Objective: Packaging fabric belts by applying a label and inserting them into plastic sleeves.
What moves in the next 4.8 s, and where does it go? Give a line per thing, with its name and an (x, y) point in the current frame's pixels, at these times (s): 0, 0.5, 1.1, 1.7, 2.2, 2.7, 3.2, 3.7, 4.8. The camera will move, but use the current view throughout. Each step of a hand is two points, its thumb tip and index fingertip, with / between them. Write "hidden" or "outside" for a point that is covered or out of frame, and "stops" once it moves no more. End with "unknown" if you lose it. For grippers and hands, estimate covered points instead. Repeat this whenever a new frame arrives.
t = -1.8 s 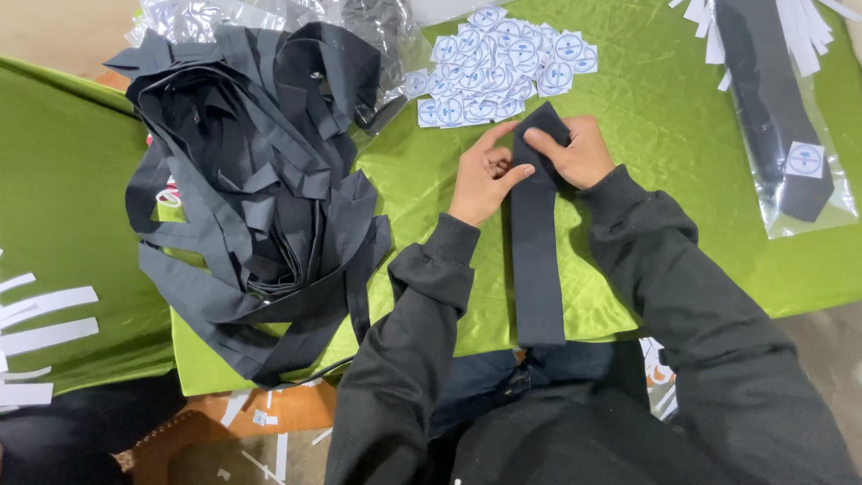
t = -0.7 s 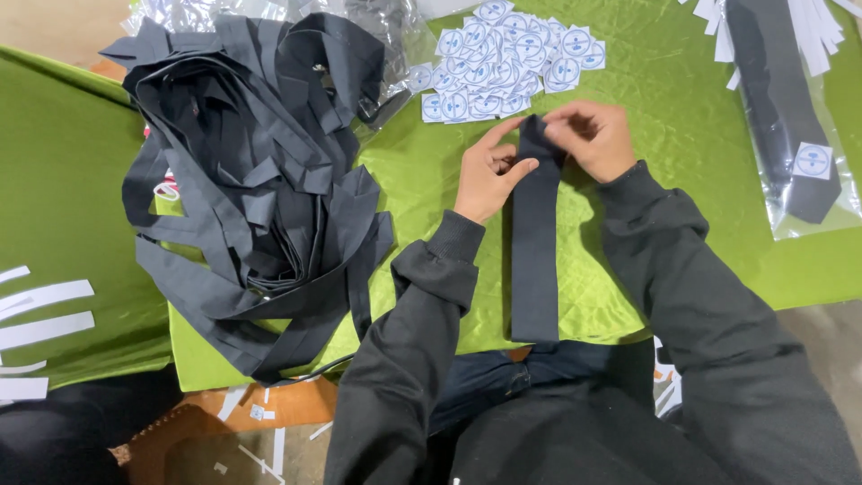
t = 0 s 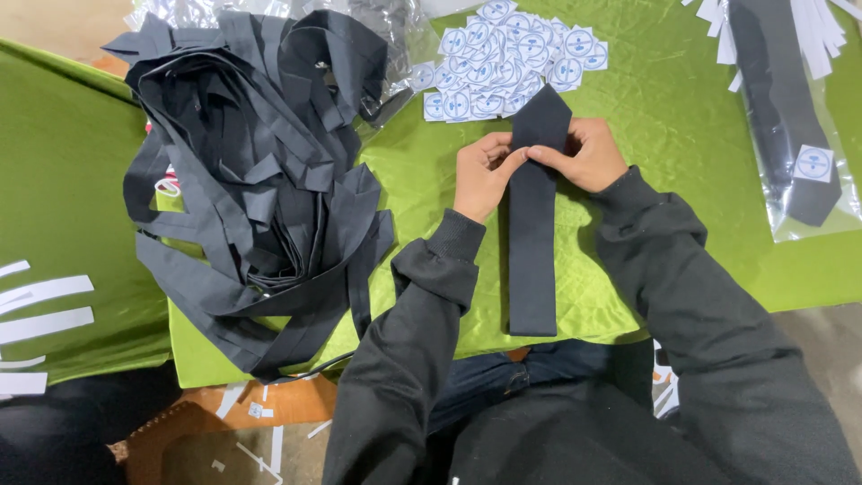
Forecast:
folded black necktie: (533, 212) (536, 193) (534, 187) (534, 191) (538, 196) (540, 202) (540, 193) (580, 163) (570, 174)
left hand: (530, 148)/(527, 137) (523, 147)/(526, 143) (512, 142)/(519, 166) (546, 158)/(527, 167) (549, 175)/(539, 160) (549, 177)/(540, 147) (551, 172)/(531, 115) (602, 340)/(598, 344) (592, 327)/(594, 319)
right hand: (529, 149)/(542, 150) (547, 127)/(543, 130) (545, 137)/(549, 142) (543, 140)/(543, 137) (525, 162)/(531, 139) (531, 153)/(542, 126) (542, 133)/(543, 120) (571, 96)/(570, 101) (560, 104)/(560, 108)

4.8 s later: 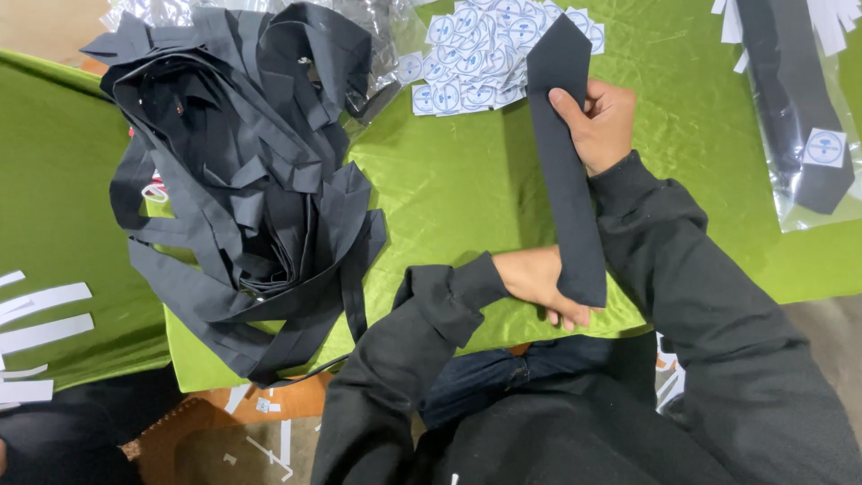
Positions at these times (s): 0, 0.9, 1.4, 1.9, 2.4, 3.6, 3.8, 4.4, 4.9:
folded black necktie: (566, 164) (537, 152) (518, 138) (518, 145) (516, 144) (528, 161) (525, 167) (533, 182) (540, 185)
left hand: (590, 324)/(592, 314) (526, 154)/(522, 131) (505, 140)/(494, 107) (501, 140)/(488, 107) (497, 142)/(483, 108) (520, 151)/(503, 110) (490, 139)/(477, 110) (509, 145)/(490, 110) (535, 166)/(544, 153)
right hand: (554, 91)/(554, 94) (541, 108)/(543, 123) (507, 148)/(517, 142) (528, 120)/(531, 129) (537, 111)/(538, 134) (535, 114)/(539, 123) (527, 127)/(534, 127) (565, 100)/(567, 114) (566, 71)/(569, 64)

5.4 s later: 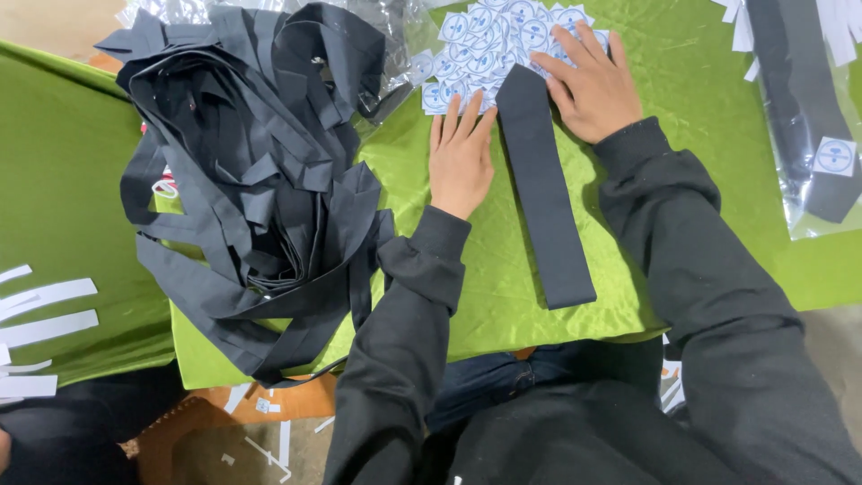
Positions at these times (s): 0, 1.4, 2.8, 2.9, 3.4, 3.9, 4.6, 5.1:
left hand: (484, 135)/(495, 108) (489, 108)/(499, 77) (500, 108)/(500, 97) (498, 106)/(499, 95) (494, 112)/(504, 97) (500, 112)/(507, 99) (501, 113)/(509, 100) (477, 104)/(484, 93)
right hand: (549, 80)/(532, 54) (564, 57)/(578, 35) (531, 88)/(534, 77) (529, 89)/(532, 81) (543, 83)/(535, 88) (545, 80)/(537, 85) (547, 78)/(541, 84) (565, 65)/(557, 69)

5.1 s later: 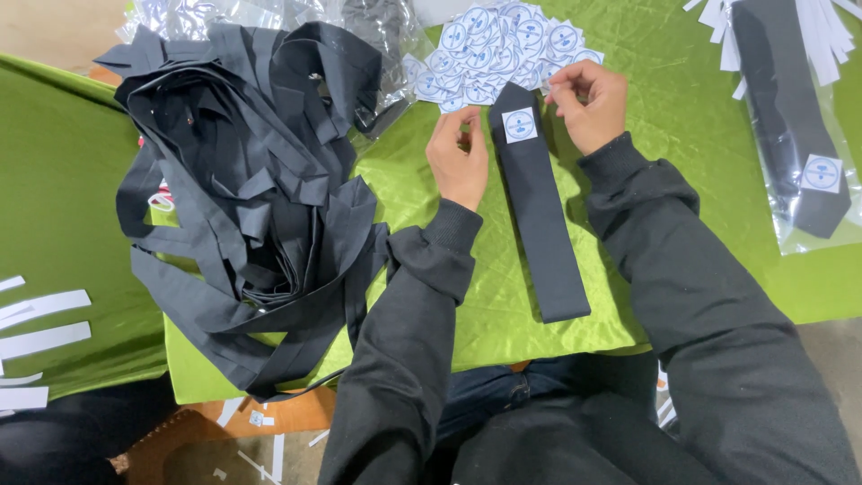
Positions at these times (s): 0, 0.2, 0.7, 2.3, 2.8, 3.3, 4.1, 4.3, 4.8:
left hand: (473, 121)/(480, 111) (443, 115)/(447, 105) (432, 111)/(434, 102) (437, 110)/(438, 100) (447, 104)/(448, 94) (487, 103)/(478, 81) (467, 102)/(472, 100) (458, 98)/(463, 97) (458, 100)/(460, 98)
right hand: (560, 84)/(551, 87) (577, 74)/(567, 73) (608, 60)/(600, 56) unknown

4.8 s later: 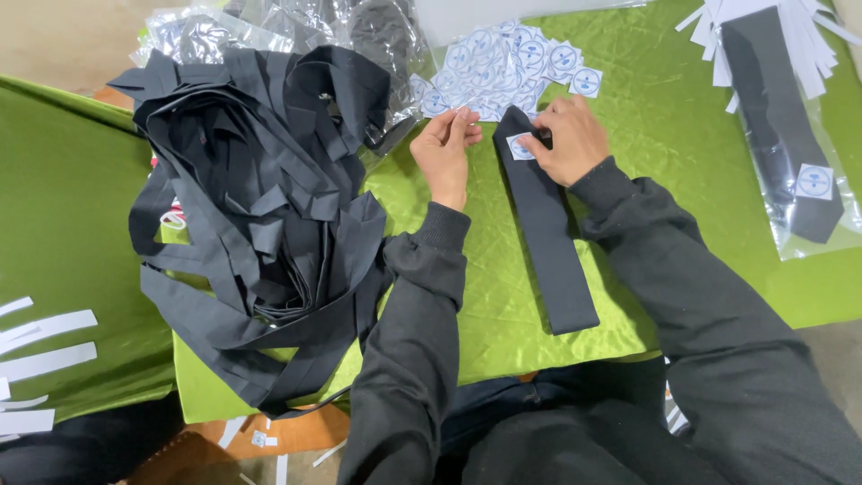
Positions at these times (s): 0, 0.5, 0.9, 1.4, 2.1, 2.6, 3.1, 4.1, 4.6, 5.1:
white label with blue logo: (520, 147) (522, 152) (520, 158) (517, 164) (525, 147) (524, 148) (524, 149) stops
clear plastic sleeve: (492, 70) (488, 68) (488, 71) (493, 75) (511, 78) (511, 82) (504, 87) (505, 94) stops
left hand: (465, 110)/(466, 108) (465, 110)/(465, 108) (467, 112)/(466, 108) (475, 114)/(473, 114) (491, 132)/(496, 135) (492, 130)/(496, 145) (501, 139)/(495, 120) (505, 136)/(497, 112) (501, 138)/(493, 118) (498, 144)/(495, 121)
right hand: (525, 141)/(538, 133) (525, 147)/(542, 128) (523, 154)/(544, 148) (515, 155)/(535, 107) (524, 136)/(540, 102) (523, 137)/(539, 103) (520, 137)/(529, 119) (540, 176)/(559, 147) (539, 180)/(536, 163) (546, 277)/(550, 233)

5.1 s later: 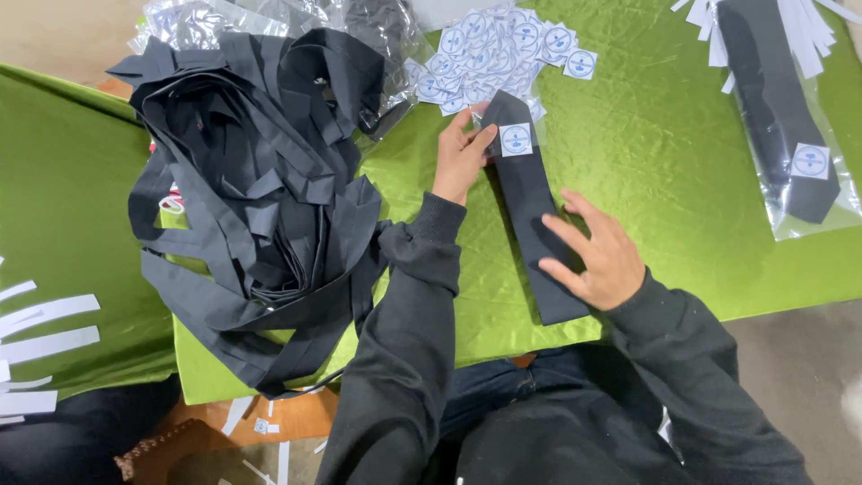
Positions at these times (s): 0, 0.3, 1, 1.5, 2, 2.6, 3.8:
folded black necktie: (532, 209) (535, 210) (537, 169) (534, 167) (534, 183) (530, 225) (527, 221)
white label with blue logo: (516, 139) (516, 139) (526, 147) (524, 143) (525, 155) (520, 202) (519, 172)
clear plastic sleeve: (500, 84) (499, 82) (517, 116) (521, 130) (527, 128) (510, 127) (501, 128)
left hand: (493, 129)/(490, 106) (493, 134)/(479, 112) (502, 171)/(493, 147) (503, 199)/(498, 173) (512, 186)/(512, 174) (491, 179)/(494, 164) (496, 179)/(493, 164)
right hand: (541, 261)/(544, 216) (543, 337)/(544, 305) (557, 277)/(545, 264) (538, 276)/(541, 254) (555, 279)/(537, 272) (539, 278)/(540, 265) (521, 215)/(523, 193)

